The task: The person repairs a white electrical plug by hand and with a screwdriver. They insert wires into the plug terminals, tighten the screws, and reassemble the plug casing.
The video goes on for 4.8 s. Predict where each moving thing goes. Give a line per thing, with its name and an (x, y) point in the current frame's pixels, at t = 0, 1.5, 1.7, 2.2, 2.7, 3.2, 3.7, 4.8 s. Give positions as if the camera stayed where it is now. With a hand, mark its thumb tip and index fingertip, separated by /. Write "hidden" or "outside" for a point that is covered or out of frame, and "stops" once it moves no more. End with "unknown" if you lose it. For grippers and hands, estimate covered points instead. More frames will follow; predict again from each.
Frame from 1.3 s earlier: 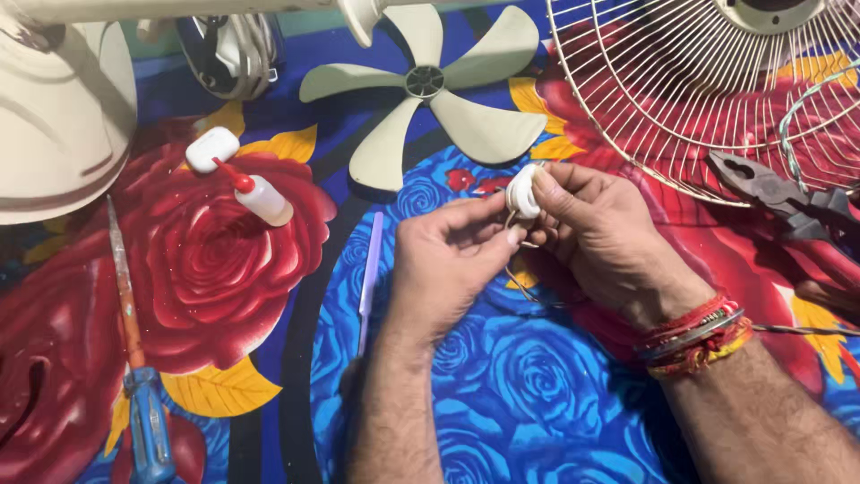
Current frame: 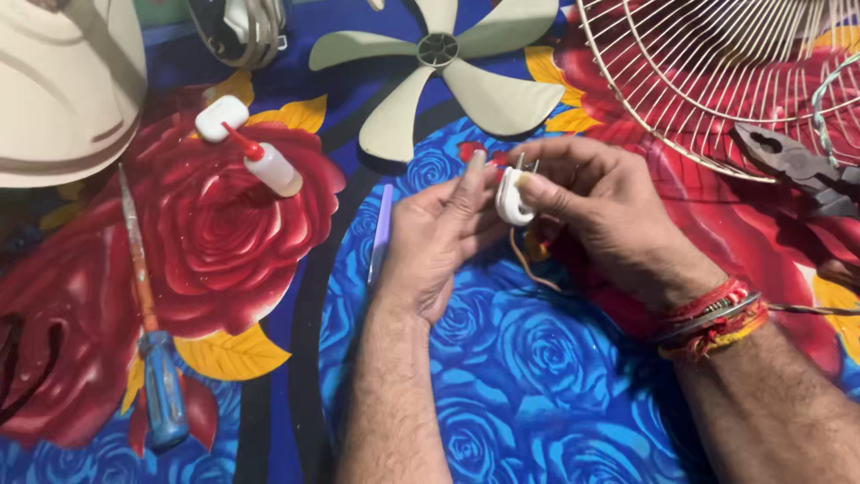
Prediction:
white plug body with two metal pins: (517, 192) (478, 184) (463, 192) (472, 201) (481, 181) (488, 178) (489, 199) (487, 187)
white plastic plug cover: (508, 199) (553, 156) (538, 168) (524, 208) hidden hidden hidden hidden
twisted power cord: (800, 311) (763, 311) (772, 307) (723, 319) (644, 267) (649, 257) (658, 262) (653, 183)
left hand: (470, 171)/(505, 179) (439, 171)/(470, 139) (424, 173)/(459, 146) (443, 182)/(464, 161) (456, 165)/(472, 142) (480, 169)/(477, 127) (446, 164)/(461, 123) (461, 181)/(487, 167)
right hand: (527, 183)/(517, 159) (580, 143)/(582, 133) (566, 156)/(568, 150) (532, 178)/(543, 178) (505, 186)/(507, 169) (516, 172)/(509, 144) (511, 180)/(506, 173) (518, 166)/(513, 164)

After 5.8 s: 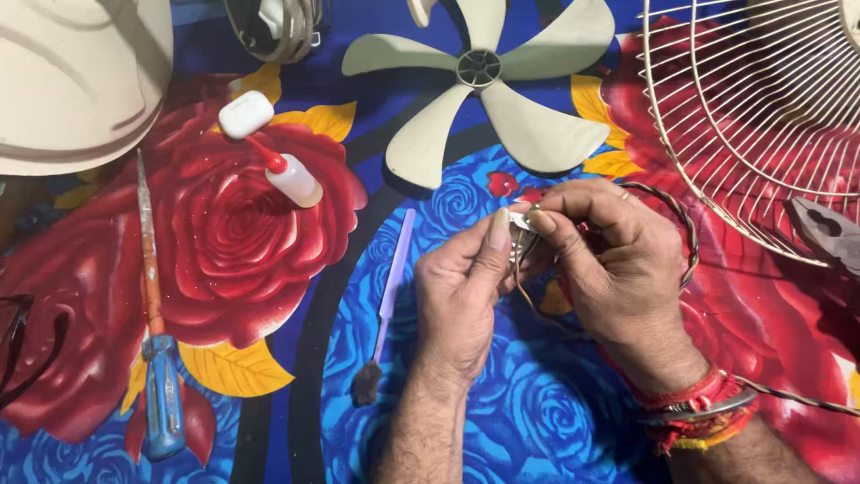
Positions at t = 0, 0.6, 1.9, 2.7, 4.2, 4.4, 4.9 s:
left hand: (499, 227)/(524, 211) (510, 228)/(523, 218) (487, 227)/(513, 209) (485, 234)/(513, 222) (518, 242)/(538, 219) (510, 238)/(542, 222) (518, 245)/(539, 211)
right hand: (540, 215)/(544, 213) (534, 226)/(536, 218) (521, 241)/(525, 213) (525, 247)/(545, 213) (555, 234)/(570, 230) (553, 226)/(571, 224) (557, 226)/(567, 222)

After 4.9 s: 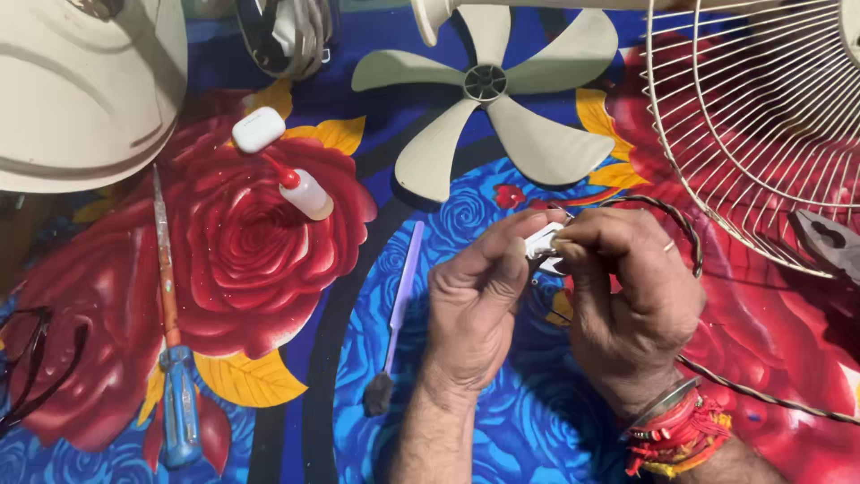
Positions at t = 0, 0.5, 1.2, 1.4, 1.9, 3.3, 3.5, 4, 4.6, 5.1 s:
white plug body with two metal pins: (542, 242) (547, 244) (540, 228) (540, 230) (512, 235) (494, 237) (494, 234) (494, 236) (513, 226) (525, 236)
twisted power cord: (697, 266) (702, 267) (691, 291) (692, 290) (685, 293) (681, 288) (688, 288) (690, 293) (701, 288) (701, 283)
left hand: (522, 256)/(543, 221) (530, 258)/(550, 225) (516, 242)/(532, 212) (518, 242)/(533, 215) (509, 239)/(510, 217) (473, 226)/(480, 217) (471, 223)/(478, 218) (473, 231)/(475, 224) (514, 247)/(500, 223) (543, 260)/(510, 229)
right hand: (561, 236)/(572, 233) (567, 227)/(579, 226) (562, 225)/(563, 218) (562, 221)/(565, 218) (541, 237)/(551, 233) (508, 269)/(545, 226) (504, 266)/(520, 246) (510, 268)/(516, 246) (538, 243)/(536, 229) (546, 236)/(544, 222)

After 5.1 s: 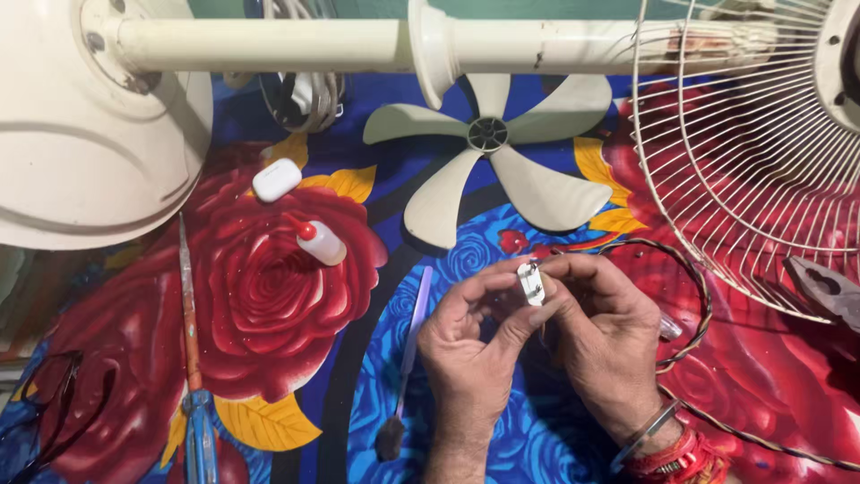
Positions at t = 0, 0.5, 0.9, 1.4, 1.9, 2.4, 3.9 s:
white plug body with two metal pins: (531, 282) (536, 284) (535, 285) (533, 285) (535, 291) (540, 290) (502, 274)
left hand: (548, 307)/(516, 277) (546, 308)/(526, 260) (549, 309)/(529, 262) (550, 309)/(519, 260) (552, 309)/(532, 268) (559, 318)/(538, 260) (503, 280)/(500, 252)
right hand: (551, 281)/(548, 266) (551, 281)/(547, 263) (555, 297)/(548, 266) (563, 300)/(543, 270) (551, 293)/(544, 274) (559, 283)/(555, 269) (536, 286)/(530, 277)

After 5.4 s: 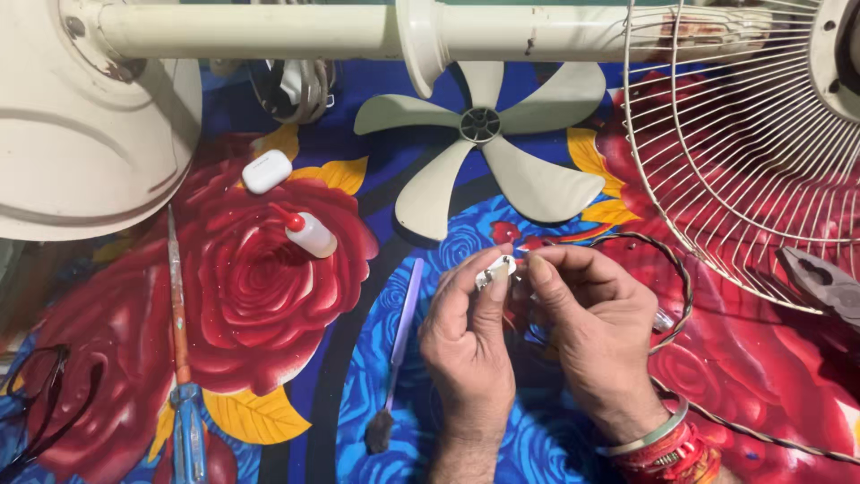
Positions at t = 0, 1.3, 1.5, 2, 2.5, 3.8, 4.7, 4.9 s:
white plug body with two metal pins: (496, 272) (503, 275) (502, 284) (526, 284) (530, 286) (437, 267) (472, 262) (489, 258)
white plastic plug cover: hidden hidden hidden hidden hidden (527, 277) (504, 282) (499, 282)
twisted power cord: (681, 321) (683, 317) (680, 316) (689, 306) (683, 307) (730, 425) (672, 318) (676, 319)
left hand: (496, 273)/(495, 256) (506, 281)/(504, 254) (510, 286)/(508, 260) (534, 304)/(529, 253) (538, 310)/(531, 257) (422, 261)/(441, 243) (455, 257)/(477, 243) (469, 262)/(491, 245)
right hand: (538, 268)/(536, 256) (542, 272)/(543, 245) (529, 281)/(530, 257) (546, 280)/(548, 264) (546, 271)/(552, 263) (551, 261)/(566, 245) (526, 278)/(524, 244) (516, 281)/(517, 241)

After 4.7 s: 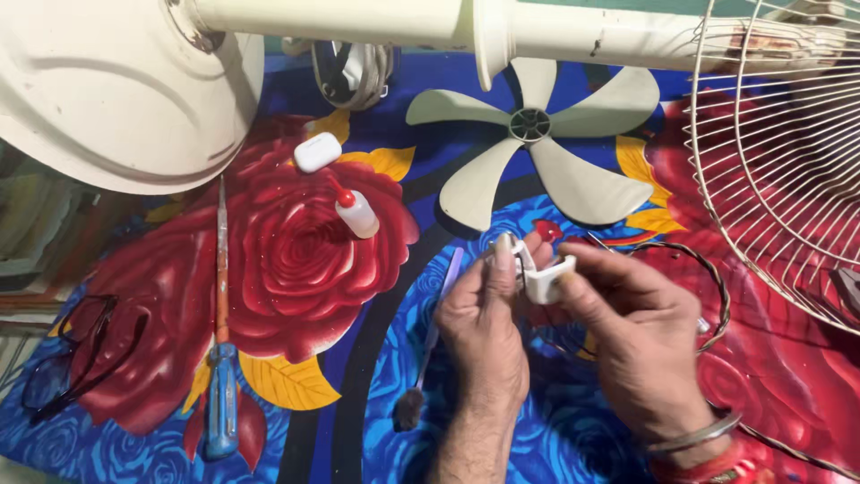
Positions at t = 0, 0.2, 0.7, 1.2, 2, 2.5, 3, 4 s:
white plug body with two metal pins: (517, 258) (536, 255) (541, 258) (546, 260) (557, 259) (553, 259) (542, 265) (522, 267)
white plastic plug cover: (547, 281) (545, 280) (548, 277) (552, 278) (565, 267) (563, 261) (550, 268) (529, 266)
twisted power cord: (722, 329) (727, 330) (730, 334) (731, 333) (737, 332) (741, 327) (739, 335) (720, 338)
left hand: (502, 252)/(523, 241) (517, 258)/(538, 244) (530, 265)/(545, 250) (528, 261)/(551, 254) (550, 270)/(560, 239) (557, 288)/(541, 245) (527, 267)/(553, 266) (506, 253)/(534, 258)
right hand: (571, 279)/(570, 246) (562, 280)/(567, 241) (565, 274)/(569, 238) (564, 273)/(576, 241) (577, 265)/(581, 236) (569, 289)/(572, 245) (540, 296)/(566, 250) (548, 279)/(546, 255)

